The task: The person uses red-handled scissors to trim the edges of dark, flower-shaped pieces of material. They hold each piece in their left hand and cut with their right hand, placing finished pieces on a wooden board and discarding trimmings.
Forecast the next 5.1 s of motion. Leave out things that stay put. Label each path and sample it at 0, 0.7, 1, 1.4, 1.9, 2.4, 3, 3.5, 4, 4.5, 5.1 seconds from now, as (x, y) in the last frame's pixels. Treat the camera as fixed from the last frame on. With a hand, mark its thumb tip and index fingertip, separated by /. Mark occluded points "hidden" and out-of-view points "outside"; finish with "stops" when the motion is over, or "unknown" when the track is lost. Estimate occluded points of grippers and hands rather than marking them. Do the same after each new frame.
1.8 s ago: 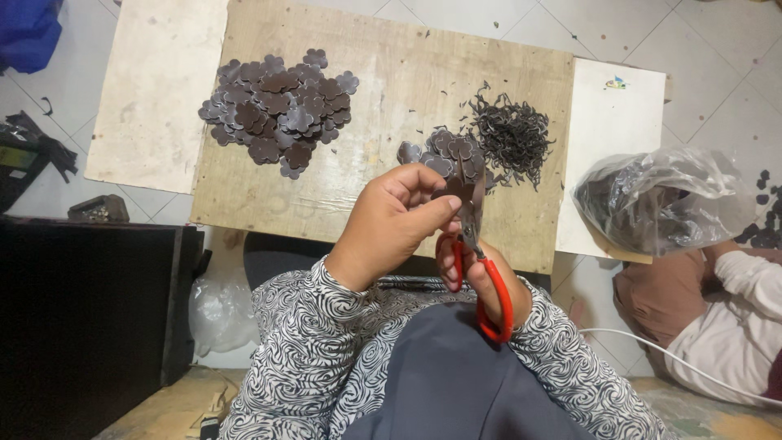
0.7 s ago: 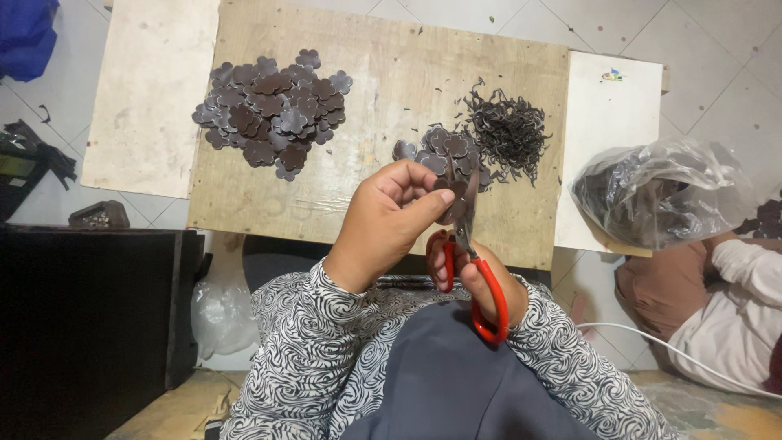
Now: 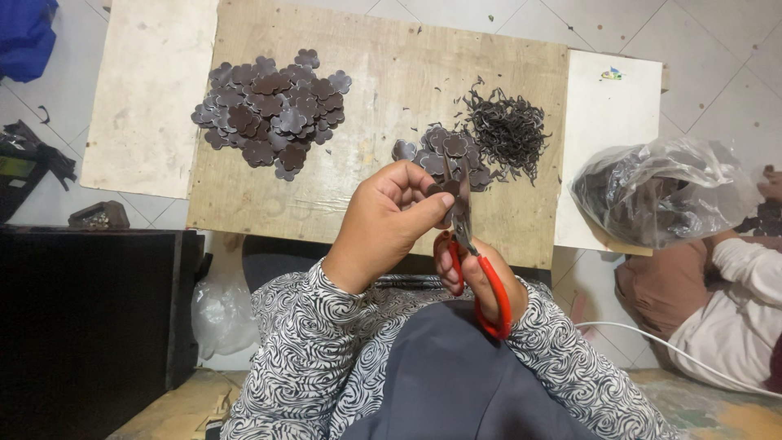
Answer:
dark brown flower-shaped piece: (445, 198) (451, 195) (443, 195) (435, 193) (433, 193) (430, 191) (425, 191) (428, 183) stops
left hand: (444, 199)/(437, 198) (448, 194)/(439, 197) (439, 191)/(432, 189) (433, 186)/(426, 183) (438, 192)/(426, 190) (431, 182)/(426, 178) (434, 194)/(427, 160) (429, 188)/(420, 152) (433, 193)/(422, 157) (430, 189)/(417, 153) (427, 187)/(412, 151)

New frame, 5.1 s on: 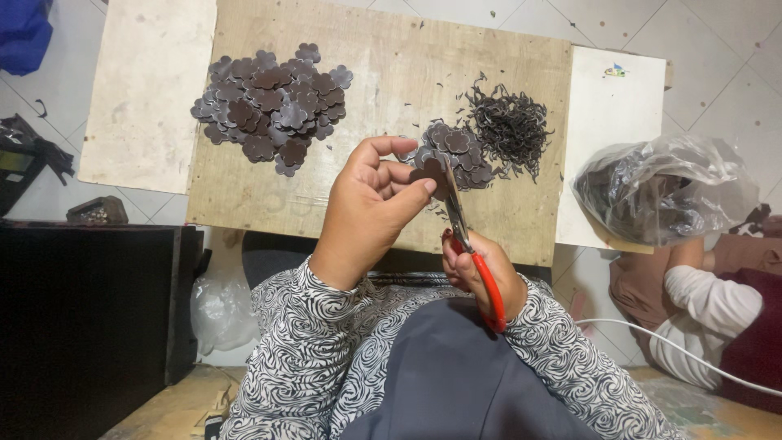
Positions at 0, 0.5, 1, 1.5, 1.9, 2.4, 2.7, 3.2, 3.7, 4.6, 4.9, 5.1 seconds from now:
red-handled scissors: (462, 235) (461, 237) (460, 234) (460, 237) (462, 236) (471, 230) (494, 219) (500, 227) (500, 220) (525, 178) (532, 185) (534, 186)
dark brown flower-shaped piece: (429, 178) (433, 186) (434, 185) (442, 187) (441, 186) (429, 170) (430, 178) (451, 214) (445, 214) (286, 126) hidden hidden
left hand: (428, 184)/(414, 147) (431, 195)/(420, 156) (424, 186)/(417, 155) (437, 197)/(427, 161) (435, 194)/(424, 161) (422, 178)/(414, 164) (421, 185)/(415, 171) (443, 218)/(439, 210) (438, 217)/(432, 211) (292, 147)/(264, 130) (344, 178)/(271, 152) (339, 152)/(260, 121)
right hand: (464, 258)/(457, 268) (463, 265)/(450, 264) (464, 261)/(454, 267) (468, 266)/(442, 259) (469, 265)/(453, 264) (488, 263)/(448, 258) (474, 236)/(462, 234) (447, 241)/(466, 235) (442, 233)/(465, 227) (496, 184)/(509, 183) (500, 195)/(512, 194) (503, 196)/(513, 197)

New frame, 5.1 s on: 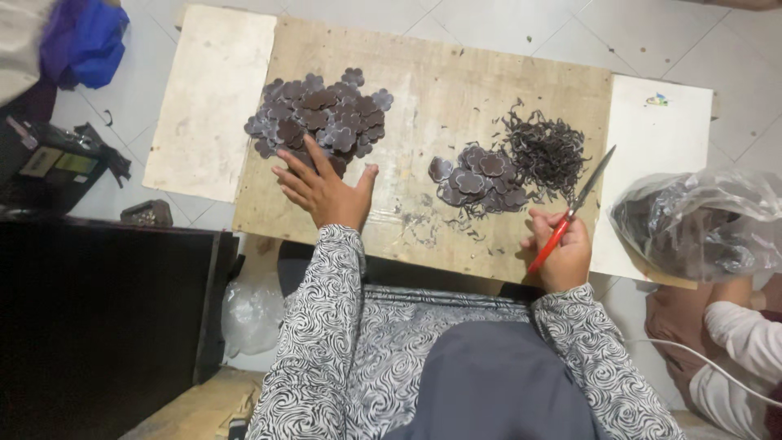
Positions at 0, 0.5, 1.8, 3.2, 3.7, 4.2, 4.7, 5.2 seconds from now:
red-handled scissors: (571, 210) (539, 195) (552, 192) (502, 167) (500, 165) (498, 163) (496, 161) (513, 180)
left hand: (376, 169)/(305, 137) (396, 163)/(356, 121) (486, 201)/(470, 164) (483, 175)/(478, 146) unknown
right hand: (538, 219)/(548, 221) (519, 221)/(533, 203) (522, 211)/(543, 195) (486, 176)/(519, 149) unknown

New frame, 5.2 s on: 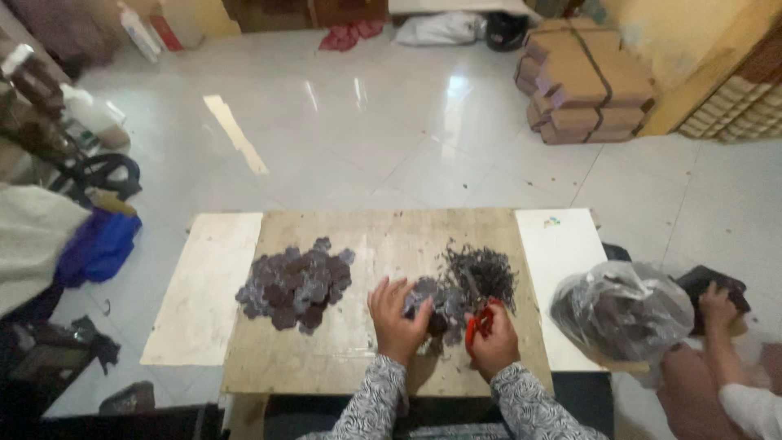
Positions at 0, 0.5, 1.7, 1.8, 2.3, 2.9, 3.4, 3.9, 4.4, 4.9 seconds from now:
red-handled scissors: (478, 308) (519, 232) (569, 293) (556, 289) (466, 322) (461, 326) stops
dark brown flower-shaped piece: (436, 324) (454, 259) (463, 292) (458, 288) (431, 274) (438, 280) (439, 281) (434, 280) (431, 280) (436, 289)
left hand: (431, 300)/(415, 280) (451, 281)/(436, 246) (446, 307)/(451, 288) (446, 300)/(450, 294) (422, 284)/(424, 279) (430, 289)/(426, 292) (431, 291)/(427, 292) (427, 290)/(423, 289) (424, 289)/(419, 287) (433, 298)/(427, 299)
right hand: (470, 321)/(480, 305) (476, 262)/(494, 255) (487, 300)/(503, 293) (484, 303)/(498, 293) (453, 352)/(441, 324) (455, 355)/(435, 340) (462, 350)/(445, 358) (462, 350)/(453, 361) (456, 348)/(452, 360) (458, 356)/(438, 351)

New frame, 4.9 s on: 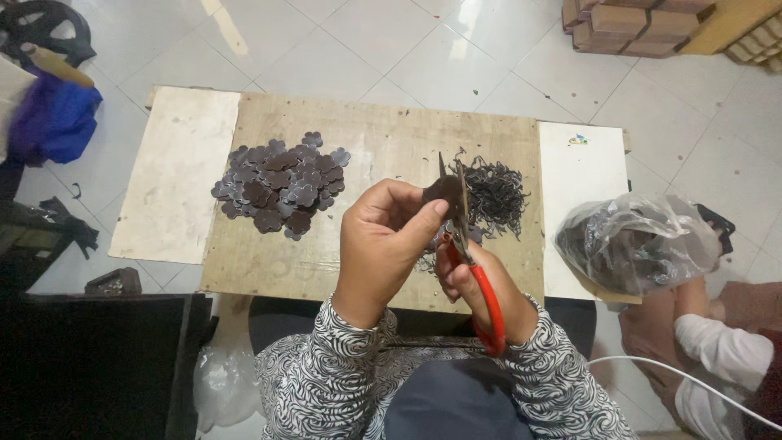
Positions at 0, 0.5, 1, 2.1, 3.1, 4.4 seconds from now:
dark brown flower-shaped piece: (444, 197) (438, 197) (443, 205) (455, 210) (451, 210) (434, 208)
left hand: (439, 206)/(432, 208) (438, 205)/(432, 207) (444, 211)/(440, 218) (457, 217)/(447, 228) (447, 205)/(447, 215) (435, 202)/(438, 205)
right hand: (460, 271)/(435, 263) (459, 266)/(448, 278) (473, 275)/(434, 273) (472, 268)/(436, 269) (464, 261)/(434, 267) (458, 266)/(445, 272)

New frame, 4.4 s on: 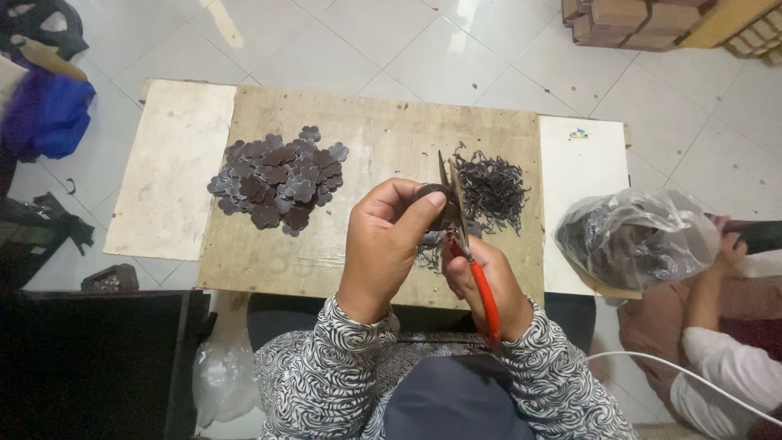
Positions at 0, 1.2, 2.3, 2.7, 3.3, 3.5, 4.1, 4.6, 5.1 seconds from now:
red-handled scissors: (463, 241) (463, 240) (463, 240) (462, 240) (464, 244) (464, 243) (461, 244) (442, 227) (438, 190)
dark brown flower-shaped piece: (434, 204) (425, 203) (429, 201) (430, 198) (437, 197) (435, 196) (432, 194) (400, 191) hidden
left hand: (436, 198)/(439, 201) (433, 200)/(436, 201) (436, 201)/(438, 207) (436, 198)/(437, 204) (435, 203)/(437, 205) (434, 201)/(436, 205) (431, 199)/(434, 197) (395, 199)/(399, 198) (463, 242)/(448, 216)
right hand: (458, 263)/(444, 268) (459, 262)/(451, 272) (461, 262)/(448, 270) (462, 260)/(446, 268) (464, 264)/(448, 271) (465, 262)/(453, 272) (461, 264)/(450, 276) (422, 261)/(459, 231) (421, 217)/(468, 204)

